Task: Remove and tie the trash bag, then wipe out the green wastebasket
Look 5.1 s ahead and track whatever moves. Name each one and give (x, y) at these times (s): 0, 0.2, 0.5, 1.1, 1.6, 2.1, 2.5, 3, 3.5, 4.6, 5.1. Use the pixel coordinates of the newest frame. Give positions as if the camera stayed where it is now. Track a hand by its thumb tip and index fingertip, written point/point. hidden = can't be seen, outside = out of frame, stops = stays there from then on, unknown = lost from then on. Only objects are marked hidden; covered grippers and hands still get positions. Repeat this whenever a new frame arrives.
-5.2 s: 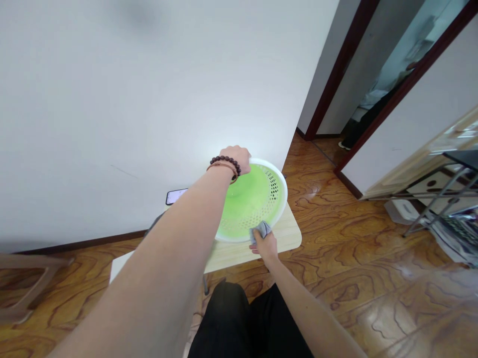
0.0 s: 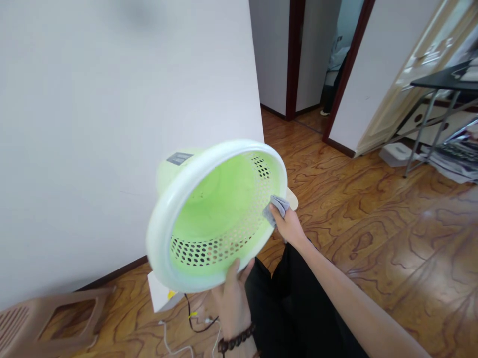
green wastebasket: (218, 213) (229, 211) (239, 184) (231, 176) (224, 179) (227, 178) stops
gray cleaning cloth: (276, 208) (274, 223) (267, 209) (259, 194) (254, 194) (258, 184) (259, 185) (255, 191) (257, 186) hidden (252, 197)
left hand: (239, 258)/(216, 249) (237, 255)/(219, 246) (227, 218)/(223, 217) (203, 159)/(198, 138) (209, 152)/(206, 152) (209, 151)/(207, 151) stops
right hand: (271, 208)/(271, 204) (268, 220)/(270, 218) (264, 207)/(267, 209) (257, 193)/(260, 195) (252, 191)/(257, 194) (256, 185)/(262, 184) (256, 185)/(262, 186) (251, 192)/(259, 189) (252, 186)/(259, 187) unknown

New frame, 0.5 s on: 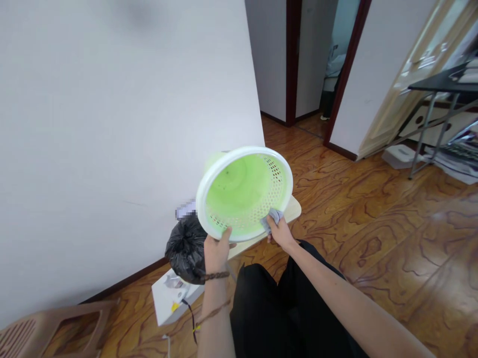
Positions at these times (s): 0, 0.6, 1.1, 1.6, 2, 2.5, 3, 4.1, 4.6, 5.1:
green wastebasket: (243, 194) (235, 186) (228, 189) (231, 188) stops
gray cleaning cloth: (272, 218) (263, 202) (258, 202) (262, 192) (262, 194) (259, 199) (261, 194) hidden (256, 205) (263, 195)
left hand: (233, 228)/(228, 227) (207, 171)/(203, 151) (213, 164)/(210, 163) (214, 163)/(211, 162) (215, 163)/(212, 162) stops
right hand: (268, 216)/(271, 218) (261, 201)/(264, 203) (256, 199)/(261, 202) (260, 194)/(265, 192) (259, 194)/(266, 194) (255, 201)/(263, 197) (256, 195)/(263, 195) unknown

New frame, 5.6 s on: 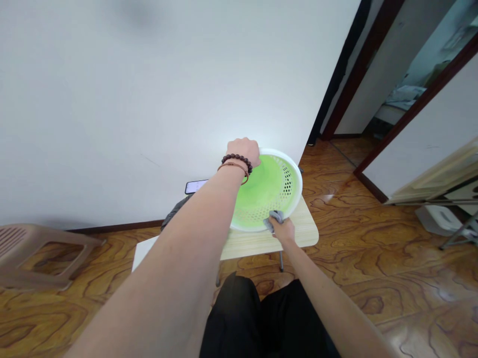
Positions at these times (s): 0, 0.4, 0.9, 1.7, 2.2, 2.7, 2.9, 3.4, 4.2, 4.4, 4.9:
gray cleaning cloth: (274, 218) (277, 218) (289, 201) (282, 212) (299, 193) (275, 216) (301, 196) (296, 200) (289, 205) (288, 207) (267, 219)
left hand: (257, 158)/(252, 154) (259, 157)/(254, 154) (244, 153)/(241, 145) (259, 156)/(256, 154) (256, 152)/(256, 148) (253, 155)/(253, 149) (257, 156)/(258, 149) (256, 156)/(257, 150) (256, 156)/(256, 151) (259, 156)/(258, 149) (260, 156)/(258, 149)
right hand: (270, 217)/(277, 220) (273, 215)/(276, 217) (287, 204)/(292, 202) (281, 209)/(285, 206) (298, 192)/(303, 193) (273, 216)/(284, 214) (298, 196)/(304, 194) unknown

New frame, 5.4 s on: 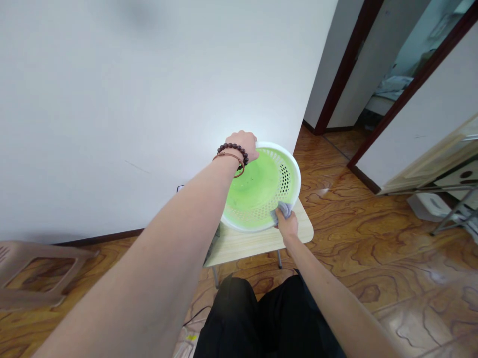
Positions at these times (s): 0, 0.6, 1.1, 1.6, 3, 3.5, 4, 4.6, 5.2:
gray cleaning cloth: (282, 211) (292, 202) (259, 221) hidden (280, 213) (256, 225) (267, 220) (279, 215) hidden
left hand: (255, 154)/(253, 149) (245, 158)/(244, 152) (248, 159)/(245, 152) stops
right hand: (277, 209)/(282, 211) (287, 203)/(292, 204) (255, 220)/(259, 221) unknown

